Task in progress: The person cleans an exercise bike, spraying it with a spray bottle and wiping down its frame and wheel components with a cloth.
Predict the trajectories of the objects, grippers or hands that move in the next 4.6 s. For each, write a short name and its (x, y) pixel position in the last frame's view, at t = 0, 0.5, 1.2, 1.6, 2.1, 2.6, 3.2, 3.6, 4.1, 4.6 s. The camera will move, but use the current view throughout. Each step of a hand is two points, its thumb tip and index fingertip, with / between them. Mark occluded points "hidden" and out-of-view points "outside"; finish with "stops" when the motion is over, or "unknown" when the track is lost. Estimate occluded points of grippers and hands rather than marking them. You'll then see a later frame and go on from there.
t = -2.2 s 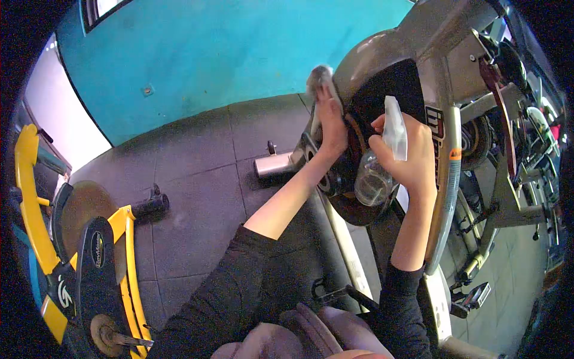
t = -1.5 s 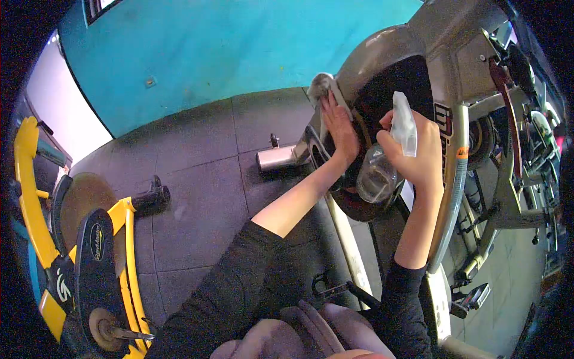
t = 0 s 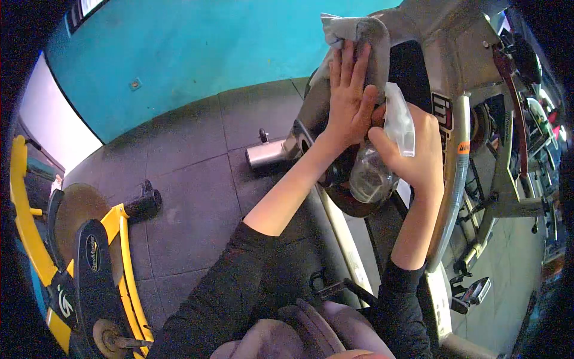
grey cleaning cloth: (361, 40) (309, 69) (340, 47) (316, 87) (314, 89) (331, 40) (326, 44) (337, 36) (367, 34) (331, 40)
clear spray bottle with white trigger: (380, 154) (376, 153) (376, 154) (376, 157) (376, 153) (378, 158) (378, 153) (378, 156) (380, 155) (382, 169)
left hand: (379, 90)/(363, 45) (321, 84)/(310, 67) (366, 93)/(347, 54) (351, 132)/(322, 94) (348, 141)/(326, 96) (353, 91)/(336, 37) (352, 85)/(336, 44) (365, 79)/(343, 39) (374, 75)/(386, 46) (343, 69)/(334, 40)
right hand: (373, 131)/(383, 117) (372, 131)/(379, 118) (370, 134)/(380, 118) (370, 134)/(378, 118) (370, 135)/(378, 118) (371, 134)/(380, 121) (371, 129)/(381, 118) (374, 126)/(384, 120) (376, 125)/(387, 121) (386, 130)/(395, 127)

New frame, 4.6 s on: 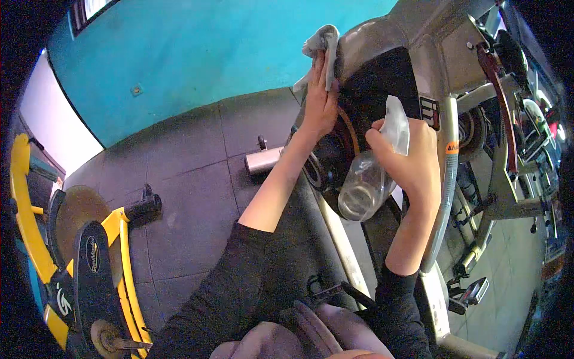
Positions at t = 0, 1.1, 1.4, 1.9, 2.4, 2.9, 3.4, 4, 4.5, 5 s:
grey cleaning cloth: (324, 49) (357, 41) (356, 41) (356, 41) (380, 70) (399, 87) (404, 89) (392, 62) (412, 153) (397, 78)
clear spray bottle with white trigger: (372, 171) (364, 164) (365, 168) (366, 159) (415, 201) (413, 194) (411, 196) (430, 217) (433, 225) (440, 227)
left hand: (335, 77)/(327, 50) (363, 82)/(372, 55) (364, 85)/(373, 56) (360, 82)/(368, 53) (387, 124)/(398, 87) (388, 137)/(407, 116) (399, 131)/(406, 109) (387, 114)/(408, 80) (393, 180)/(410, 169) (389, 125)/(413, 96)
right hand: (375, 133)/(384, 131) (372, 114)/(384, 129) (374, 115)/(384, 131) (372, 118)/(380, 121) (420, 162)/(429, 151) (421, 147)/(428, 137) (414, 175)/(426, 151) (435, 197)/(449, 173) (443, 202)/(457, 180) (453, 206)/(468, 188)

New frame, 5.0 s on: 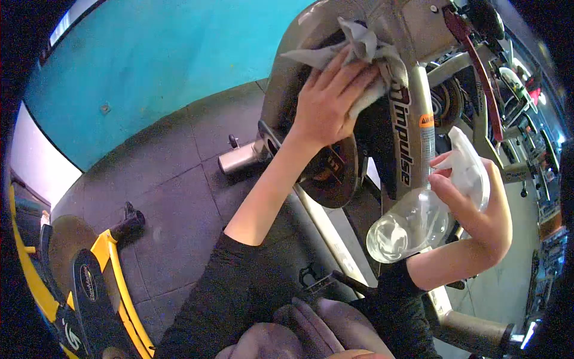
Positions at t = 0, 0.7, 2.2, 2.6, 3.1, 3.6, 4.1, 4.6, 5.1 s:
grey cleaning cloth: (357, 54) (355, 56) (369, 107) (380, 171) (391, 145) (390, 185) (385, 139) (387, 156) (388, 142)
clear spray bottle with white trigger: (423, 209) (419, 210) (437, 221) (436, 223) (453, 231) (449, 231) (451, 231) (461, 234) (479, 213)
left hand: (355, 105)/(376, 71) (353, 103)/(360, 77) (361, 151)/(379, 128) (365, 203)/(388, 195) (374, 182)/(389, 164) (370, 208)/(385, 202) (373, 177)/(388, 160) (368, 184)/(391, 172) (374, 178)/(392, 160)
right hand: (435, 185)/(450, 163) (430, 185)/(446, 157) (452, 196)/(461, 174) (450, 200)/(461, 174) (465, 229)/(479, 199) (461, 227)/(477, 193) (461, 224)/(477, 189) (475, 222)/(484, 189) (504, 181)/(502, 166)

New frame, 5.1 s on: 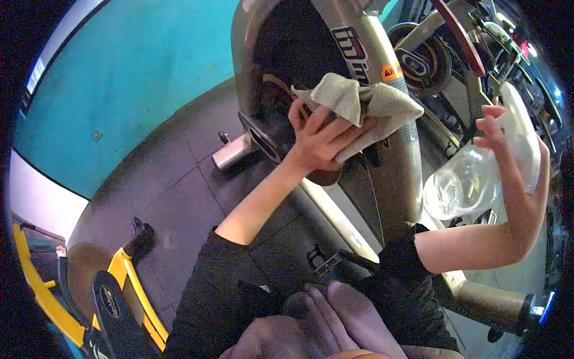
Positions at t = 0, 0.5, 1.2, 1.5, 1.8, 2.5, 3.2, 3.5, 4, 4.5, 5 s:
grey cleaning cloth: (361, 106) (353, 87) (380, 122) (381, 83) (333, 12) (382, 92) (280, 8) (206, 21) (279, 19) (275, 25) (312, 61)
clear spray bottle with white trigger: (475, 169) (469, 173) (465, 175) (461, 179) (461, 181) (459, 180) (466, 187) (472, 181) (433, 184) (399, 170) (397, 174)
left hand: (354, 147)/(368, 123) (351, 134)/(362, 108) (361, 164)/(379, 147) (366, 134)/(381, 106) (337, 74)/(345, 27) (364, 136)/(374, 113) (288, 62)/(283, 22) (252, 52)/(236, 19) (306, 60)/(294, 24) (313, 63)/(297, 34) (331, 92)/(332, 80)
right hand: (498, 125)/(494, 109) (471, 146)/(482, 117) (465, 155)/(478, 120) (461, 156)/(474, 123) (473, 142)/(483, 117) (465, 145)/(481, 112) (492, 155)/(491, 122) (529, 126)/(504, 111) (455, 129)/(448, 111) (414, 132)/(425, 79) (415, 138)/(422, 81)

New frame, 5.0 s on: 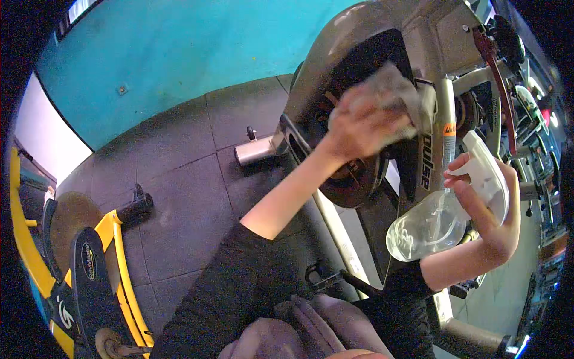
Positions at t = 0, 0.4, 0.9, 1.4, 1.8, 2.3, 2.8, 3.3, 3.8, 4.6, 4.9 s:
grey cleaning cloth: (387, 97) (361, 51) (389, 82) (310, 33) (319, 30) (379, 53) (404, 103) (377, 51) (394, 102) (404, 126) (406, 127)
clear spray bottle with white trigger: (442, 213) (442, 212) (410, 186) (359, 150) (329, 134) (344, 137) (329, 120) (331, 127) (333, 134) (327, 130) (326, 129)
left hand: (393, 128)/(401, 119) (362, 83)/(375, 63) (389, 118)/(399, 100) (312, 55)/(324, 31) (317, 48)/(336, 22) (363, 94)/(390, 70) (393, 137)/(416, 125) (388, 95)/(399, 68) (408, 146)/(411, 119) (390, 124)/(400, 106) (389, 121)/(400, 106)
right hand: (462, 189)/(477, 150) (461, 189)/(478, 156) (408, 168)/(416, 129) (346, 127)/(357, 118) (321, 113)/(332, 102) (317, 127)/(326, 106) (317, 126)/(326, 101) (316, 125)/(326, 99) (316, 126)/(324, 109) (316, 124)/(322, 110) (310, 123)/(316, 109)

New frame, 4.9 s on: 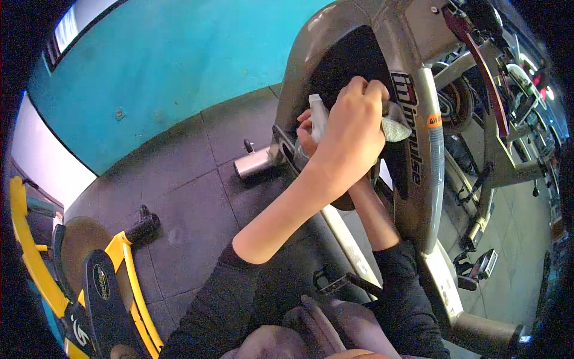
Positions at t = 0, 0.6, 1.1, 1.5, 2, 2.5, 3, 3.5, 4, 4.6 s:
grey cleaning cloth: (387, 124) (333, 80) (347, 98) (348, 96) (345, 100) (344, 103) (346, 108) (340, 119) stops
clear spray bottle with white trigger: (312, 136) (325, 148) hidden hidden hidden hidden hidden hidden hidden hidden
left hand: (370, 120)/(379, 103) (334, 61)/(337, 42) (349, 67)/(350, 53) (354, 68)/(357, 52) (365, 65)/(356, 51) (349, 53)/(345, 45) (352, 57)/(350, 52) (360, 65)/(359, 59) (352, 58)/(352, 54) (352, 57)/(349, 49)
right hand: (296, 132)/(300, 118) (296, 142)/(304, 112) (296, 143)/(307, 106) (293, 147)/(304, 103) (292, 141)/(300, 105) (291, 145)/(302, 104) (290, 143)/(296, 108) (287, 145)/(296, 107) (289, 148)/(297, 110) (291, 145)/(300, 105)

